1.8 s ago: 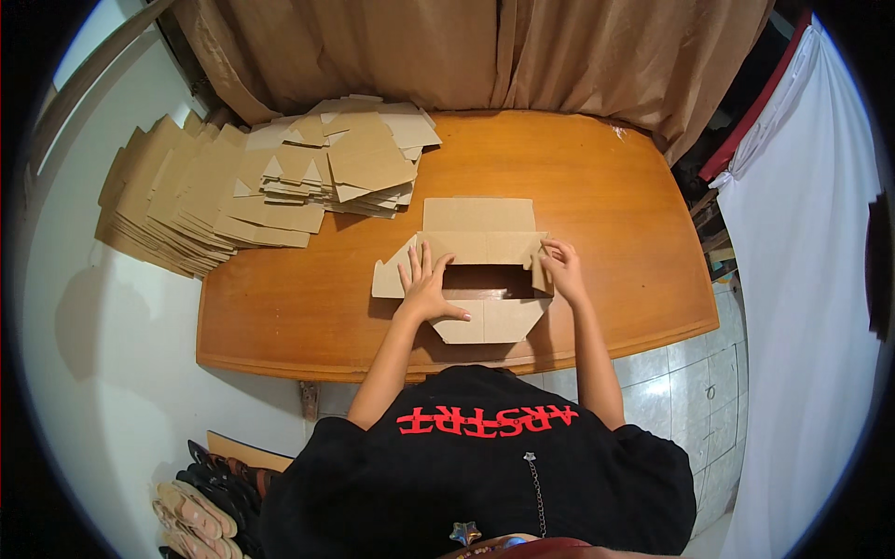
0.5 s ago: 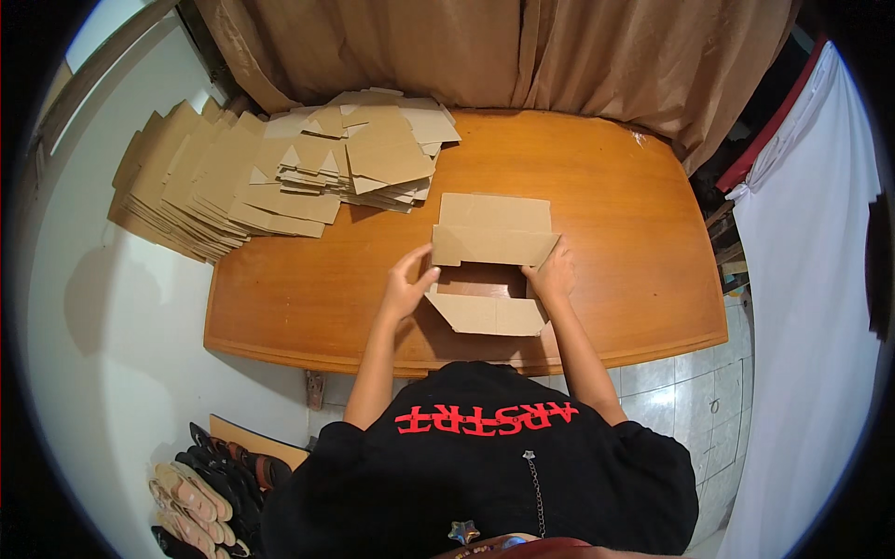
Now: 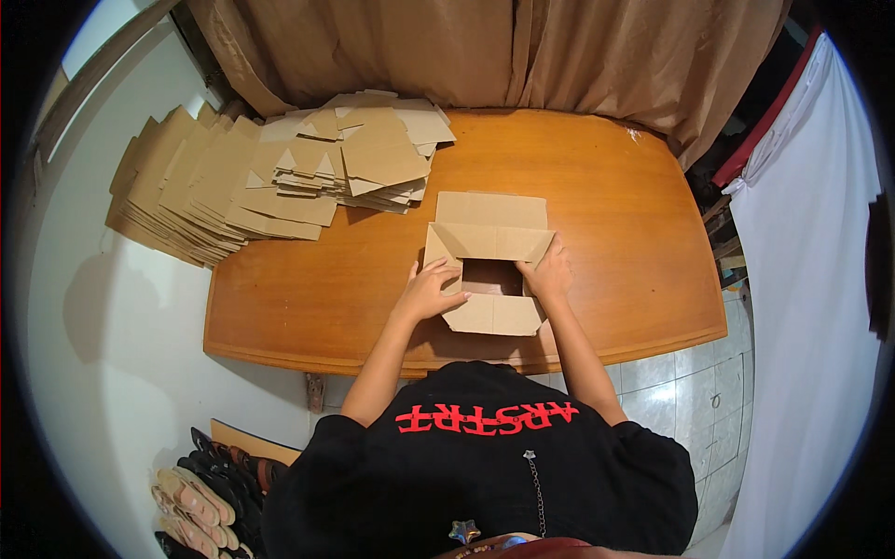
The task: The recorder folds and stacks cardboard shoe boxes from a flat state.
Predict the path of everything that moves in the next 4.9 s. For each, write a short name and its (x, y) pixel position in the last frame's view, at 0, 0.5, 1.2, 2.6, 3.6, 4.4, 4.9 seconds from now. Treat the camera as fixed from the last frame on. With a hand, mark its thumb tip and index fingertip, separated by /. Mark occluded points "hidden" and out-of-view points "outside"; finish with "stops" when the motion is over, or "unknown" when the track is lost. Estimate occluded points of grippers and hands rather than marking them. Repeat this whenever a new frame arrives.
brown cardboard shoe box: (491, 267) (492, 262) (492, 261) (472, 226) (486, 226) (449, 248) (374, 274)
left hand: (468, 301)/(457, 274) (463, 309)/(457, 287) (453, 263)/(426, 239) (515, 308)/(522, 297) (451, 248)/(423, 224) (410, 250)/(384, 242) (401, 332)/(375, 315)
right hand: (520, 263)/(562, 235) (529, 247)/(563, 233) (525, 263)/(562, 235) (542, 232)/(551, 236) (512, 265)/(521, 242) (501, 268)/(506, 247) (436, 309)/(432, 281)

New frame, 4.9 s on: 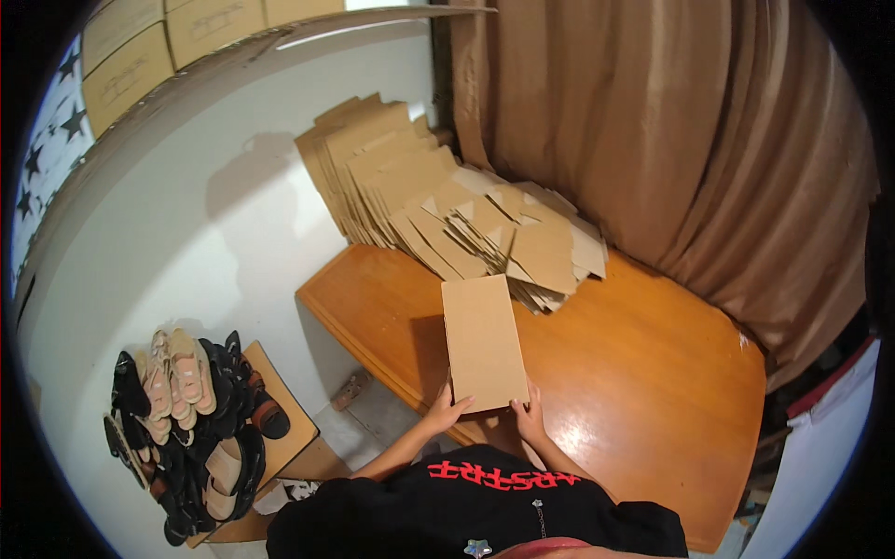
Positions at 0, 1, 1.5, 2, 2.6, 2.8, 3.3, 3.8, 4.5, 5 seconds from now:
brown cardboard shoe box: (484, 342) outside hidden hidden hidden hidden hidden hidden hidden hidden
brown cardboard shoe box: (545, 249) (545, 249) (545, 249) (545, 249) (545, 249) (545, 249) (545, 249) (545, 249) (551, 248) (580, 251)

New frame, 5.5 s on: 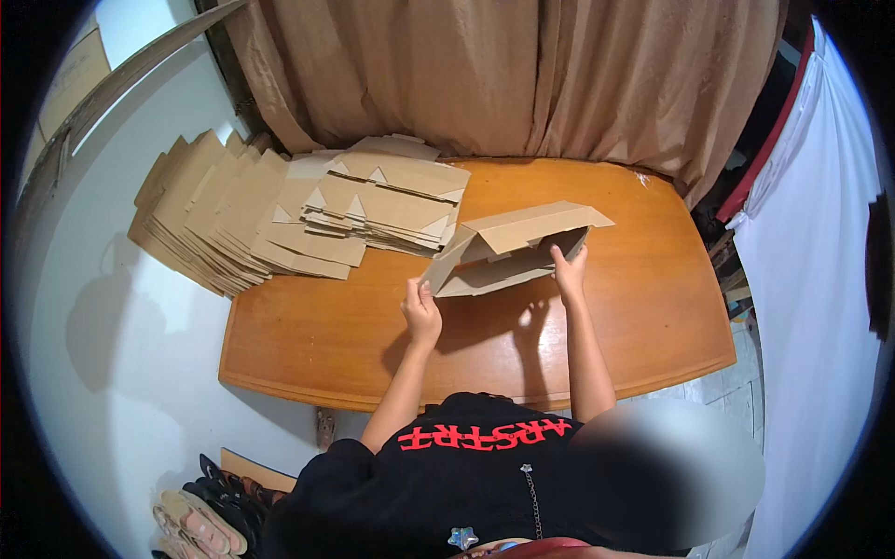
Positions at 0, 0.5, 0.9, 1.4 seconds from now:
brown cardboard shoe box: (509, 249) (521, 247) (514, 296) (511, 292)
left hand: (425, 283)/(425, 280) (423, 268)/(422, 265) (414, 306)/(411, 305) (443, 308)/(429, 280)
right hand: (552, 247)/(576, 241) (599, 265)/(591, 262) (597, 297)/(594, 296) (593, 306)/(612, 286)

